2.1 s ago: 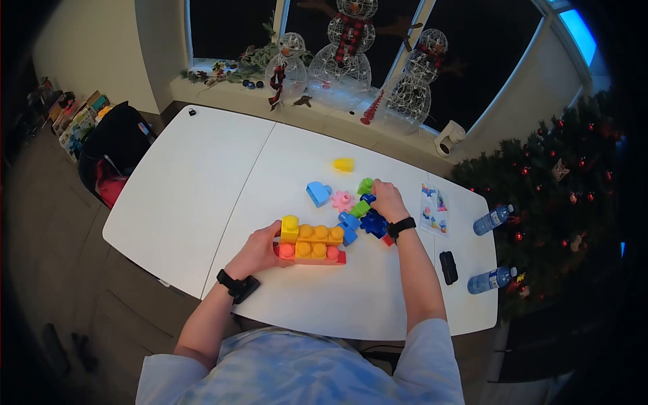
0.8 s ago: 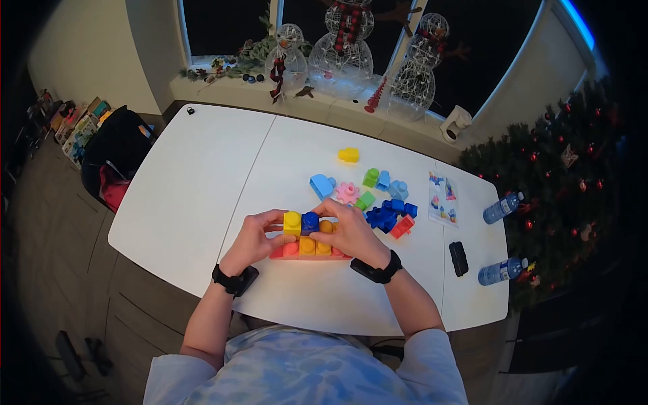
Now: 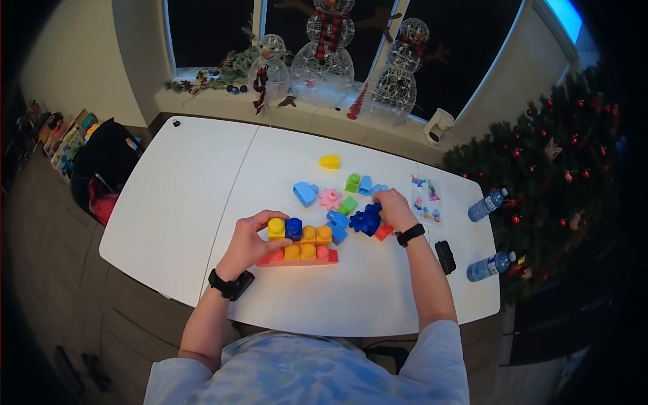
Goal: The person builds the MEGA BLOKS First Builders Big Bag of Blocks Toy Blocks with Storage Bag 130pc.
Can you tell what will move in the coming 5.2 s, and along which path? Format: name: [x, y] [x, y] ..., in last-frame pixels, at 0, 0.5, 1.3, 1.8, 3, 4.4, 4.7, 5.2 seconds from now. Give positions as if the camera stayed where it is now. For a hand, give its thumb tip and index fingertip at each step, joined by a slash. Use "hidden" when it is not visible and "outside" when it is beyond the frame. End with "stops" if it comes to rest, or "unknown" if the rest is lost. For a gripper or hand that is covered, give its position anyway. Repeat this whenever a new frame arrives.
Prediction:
dark blue block: [376, 209] [324, 214] [312, 227] [310, 228] [310, 228] [310, 228] [310, 228] [306, 219]
yellow block: [329, 162] [329, 162] [329, 162] [330, 161] [327, 229] [322, 228] [322, 228] [318, 217]
right hand: [383, 209]/[375, 199] [326, 224]/[325, 200] [313, 238]/[314, 217] [336, 156]/[331, 143] [323, 238]/[322, 216] [363, 224]/[362, 207] [401, 229]/[404, 215] [400, 217]/[397, 200]

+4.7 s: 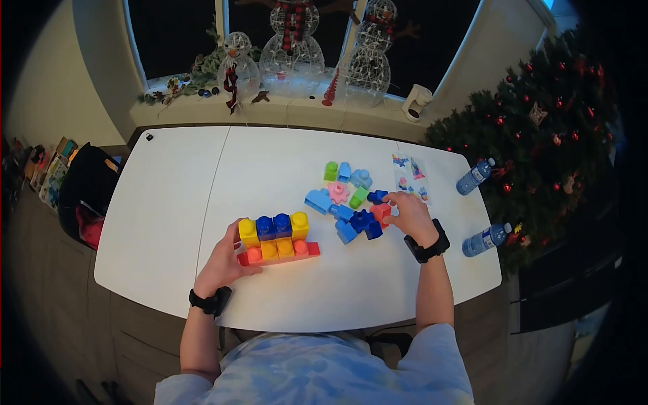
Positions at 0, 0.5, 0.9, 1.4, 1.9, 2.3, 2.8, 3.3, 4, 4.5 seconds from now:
red, orange and yellow block base: [276, 248] [275, 240] [272, 231] stops
dark blue block: [265, 228] [264, 221] [261, 211] stops
dark blue block: [282, 225] [281, 217] [278, 207] [273, 210] stops
yellow block: [300, 223] [295, 212] [292, 202] stops
green block: [358, 197] [358, 197] [358, 197] [359, 196] [243, 199] stops
dark blue block: [378, 197] [379, 196] [379, 198] [378, 199] [378, 201] [378, 201] [378, 201] [378, 199] [378, 198] [276, 187]
left hand: [264, 269]/[247, 218] [262, 254]/[248, 223] [259, 246]/[244, 216] [255, 222]/[242, 192] [256, 219]/[248, 199] stops
right hand: [385, 213]/[386, 197] [383, 200]/[378, 183] [380, 201]/[378, 188] [368, 198]/[357, 187] [251, 209]/[251, 185] [248, 212]/[247, 194] [291, 177]/[293, 160] [359, 218]/[360, 208] [383, 205]/[374, 190] [284, 195]/[282, 169]

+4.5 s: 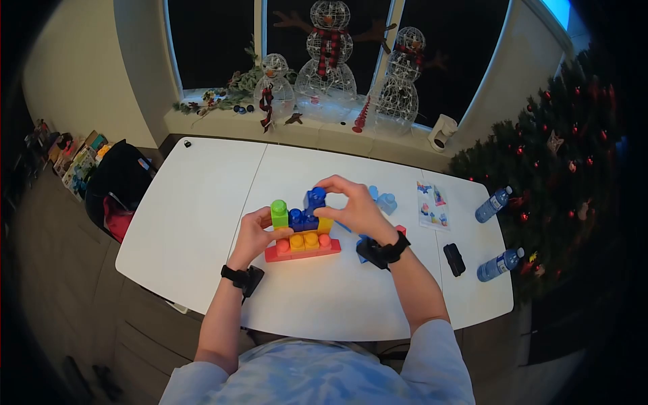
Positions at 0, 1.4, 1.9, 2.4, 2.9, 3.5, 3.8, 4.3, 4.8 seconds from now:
dark blue block: [316, 198] [297, 207] stops
dark blue block: hidden [394, 252] [371, 199] [313, 207] stops
green block: [360, 193] [360, 193] [360, 193] [360, 193] [360, 193] [357, 194] [342, 187] [328, 204] [326, 203]
left hand: [291, 229]/[286, 214] [289, 229]/[287, 212] [292, 224]/[282, 199] [291, 222]/[283, 202] [291, 222]/[282, 202] [288, 223]/[278, 196] [288, 224]/[279, 199] [289, 225]/[282, 206] [289, 226]/[281, 207]
right hand: [320, 208]/[320, 185] [389, 255]/[398, 243] [367, 209]/[370, 185] [315, 215]/[308, 191] [315, 217]/[307, 188] [360, 191]/[356, 183] [347, 186]/[338, 171] [330, 205]/[322, 191] [328, 204]/[321, 189]

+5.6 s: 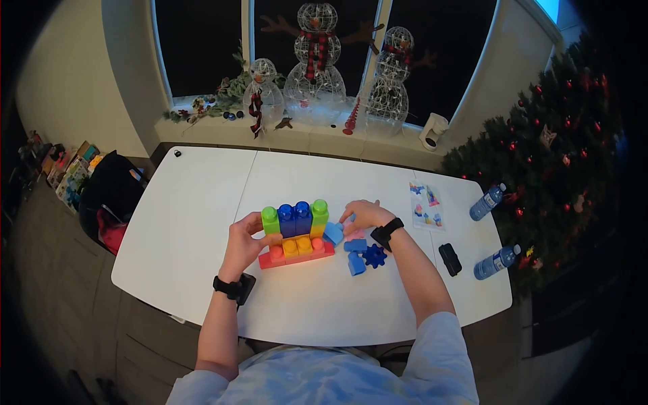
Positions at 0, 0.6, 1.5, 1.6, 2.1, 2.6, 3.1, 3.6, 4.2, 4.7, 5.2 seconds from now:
light blue block: [355, 245] [355, 245] [352, 253] [350, 254] [303, 191] [287, 205] stops
light blue block: [356, 264] [356, 264] [356, 264] [356, 264] [356, 264] [356, 264] [356, 264] [352, 207] [306, 199] [305, 209] [305, 209]
left hand: [280, 234]/[272, 215] [280, 233]/[272, 213] [281, 235]/[273, 214] [283, 234]/[274, 211] [291, 226]/[282, 206] [290, 226]/[281, 207] [290, 221]/[280, 200] stops
right hand: [347, 233]/[343, 222] [369, 241]/[366, 232] [357, 257]/[354, 246] [355, 260]/[350, 248] [304, 206]/[303, 178] [289, 216]/[283, 192] [341, 255]/[348, 242] [343, 223]/[345, 201] [303, 211]/[301, 190] [348, 185]/[348, 162] [333, 237]/[337, 218]

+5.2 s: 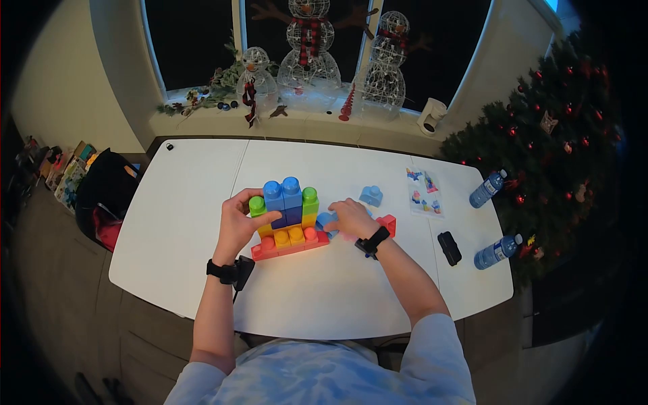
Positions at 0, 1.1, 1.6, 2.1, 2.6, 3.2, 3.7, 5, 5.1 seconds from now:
red, orange and yellow block base: [290, 238] [288, 239] [289, 238] [289, 239] [289, 241] [289, 239] [291, 240] [290, 193] [290, 193]
dark blue block: [279, 223] [279, 223] [279, 223] [279, 223] [279, 223] [279, 223] [279, 223] [280, 170] [279, 170]
dark blue block: [294, 218] [294, 218] [294, 218] [294, 218] [294, 218] [294, 218] [294, 218] [293, 167] [292, 167]
yellow block: [309, 217] [309, 217] [309, 217] [309, 217] [309, 217] [309, 217] [309, 217] [307, 170] [306, 170]
green block: [257, 207] [257, 207] [257, 207] [257, 207] [257, 207] [257, 207] [257, 207] [263, 159] [264, 158]
green block: [310, 199] [310, 199] [310, 199] [310, 199] [310, 199] [310, 199] [310, 199] [306, 153] [305, 153]
light blue block: [273, 195] [273, 195] [273, 195] [273, 195] [273, 195] hidden hidden [276, 152] [276, 152]
light blue block: [292, 191] [292, 191] [292, 191] [292, 191] [292, 191] hidden hidden [291, 150] [290, 150]
wide light blue sloped block: [326, 222] [279, 184] [280, 185] [281, 185] [281, 185] [281, 185] [281, 185] [283, 134] [283, 134]
small light blue block: [361, 211] [361, 211] [361, 211] [361, 211] [353, 187] [279, 162] [279, 160] [280, 112] [279, 111]
left hand: [278, 211]/[268, 193] [279, 211]/[268, 194] [278, 211]/[267, 194] [275, 223]/[256, 182] [285, 210]/[266, 168] [290, 198]/[279, 178] [290, 202]/[275, 178] [279, 211]/[266, 181] [276, 213]/[260, 184]
right hand: [326, 226]/[330, 206] [282, 187]/[269, 164] [285, 186]/[271, 157] [374, 191]/[377, 179] [353, 189]/[353, 176] [283, 173]/[273, 143] [287, 171]/[278, 135] [374, 206]/[365, 189] [372, 210]/[364, 195]

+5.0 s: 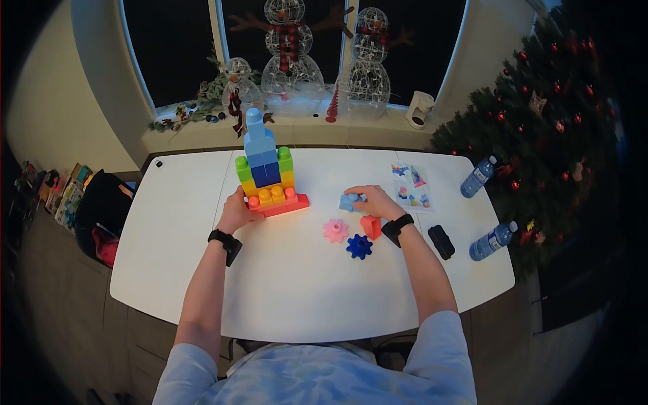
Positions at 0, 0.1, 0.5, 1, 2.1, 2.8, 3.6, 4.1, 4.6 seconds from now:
light blue block with gear peg: [351, 202] [350, 207] [380, 183] [389, 225] [357, 234] [297, 217] stops
dark blue gear: [359, 246] [359, 246] [360, 246] [352, 239] [337, 239] [293, 227] stops
pink gear: [335, 231] [335, 231] [335, 231] [335, 231] [335, 231] [335, 231] [341, 232] [368, 233] [375, 238]
coral red block with gear peg: [371, 227] [371, 227] [371, 227] [371, 227] [371, 227] [369, 222] [367, 239] [365, 252] [365, 261]
left hand: [263, 218]/[249, 189] [260, 219]/[243, 193] [354, 248]/[352, 231] [349, 244]/[354, 231] [332, 246]/[331, 232] [294, 230]/[283, 224] [335, 230]/[338, 221] [364, 235]/[362, 217] [358, 255]/[354, 241]
right hand: [357, 205]/[347, 189] [355, 209]/[346, 195] [376, 188]/[389, 177] [381, 223]/[396, 216] [348, 240]/[353, 219] [362, 226]/[372, 202] [355, 258]/[353, 235] [371, 231]/[369, 214] [373, 243]/[373, 225]

